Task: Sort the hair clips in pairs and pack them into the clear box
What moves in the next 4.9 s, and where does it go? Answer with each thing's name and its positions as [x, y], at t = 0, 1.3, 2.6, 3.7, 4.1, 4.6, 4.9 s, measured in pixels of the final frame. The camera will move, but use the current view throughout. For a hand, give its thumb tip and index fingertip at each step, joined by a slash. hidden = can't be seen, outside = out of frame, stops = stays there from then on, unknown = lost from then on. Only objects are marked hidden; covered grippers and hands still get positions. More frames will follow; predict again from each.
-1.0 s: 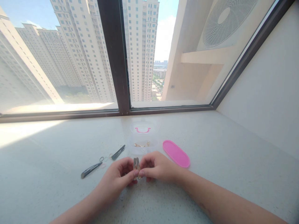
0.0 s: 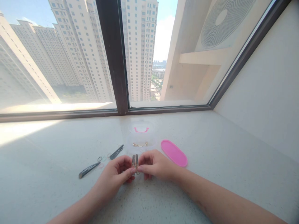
gold metal hair clip: [134, 164] [133, 163] [136, 170] [141, 144] hidden hidden hidden
gold metal hair clip: [137, 164] [137, 163] [137, 170] [142, 144] hidden hidden hidden
left hand: [138, 168]/[134, 170] [138, 169]/[134, 170] [138, 175]/[140, 182] [136, 167]/[137, 175] [137, 168]/[137, 175] [132, 170]/[132, 171] [101, 161]/[105, 155]
right hand: [137, 171]/[137, 170] [138, 170]/[139, 169] [140, 181]/[131, 166] [150, 145]/[142, 146] [149, 148]/[141, 151] [149, 149]/[144, 150] [151, 151]/[147, 151]

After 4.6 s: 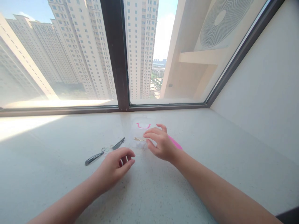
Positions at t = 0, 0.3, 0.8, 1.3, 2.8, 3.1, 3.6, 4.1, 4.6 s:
black snap hair clip: [94, 158] [94, 158] [98, 154] [126, 155] [136, 157] [137, 156] [137, 152] [137, 151] [140, 154]
black snap hair clip: [119, 144] [119, 144] [119, 144] [119, 144] [120, 140] [132, 152] [133, 156] [132, 155] [134, 158]
left hand: [133, 159]/[133, 160] [105, 152]/[107, 147] [98, 153]/[97, 155] [126, 151]/[125, 154] [118, 139]/[118, 144] [132, 151]/[129, 154] [137, 161]/[134, 162] [137, 157]/[132, 159] [137, 164]/[135, 161]
right hand: [149, 140]/[144, 141] [150, 141]/[147, 141] [148, 144]/[144, 141] [130, 169]/[128, 156] [136, 166]/[136, 161] [137, 165]/[134, 159] [138, 166]/[136, 161] [139, 167]/[138, 163] [143, 168]/[139, 163]

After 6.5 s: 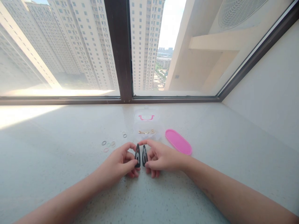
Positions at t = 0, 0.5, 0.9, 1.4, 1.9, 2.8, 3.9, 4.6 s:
black snap hair clip: [137, 156] [137, 155] [138, 154] [137, 156] [136, 158] [137, 160] stops
left hand: [140, 160]/[138, 154] [140, 158]/[138, 149] [139, 158]/[138, 145] [139, 159]/[139, 146] [138, 161]/[137, 148] [138, 161]/[138, 149] [138, 164]/[137, 152] [137, 165]/[139, 153]

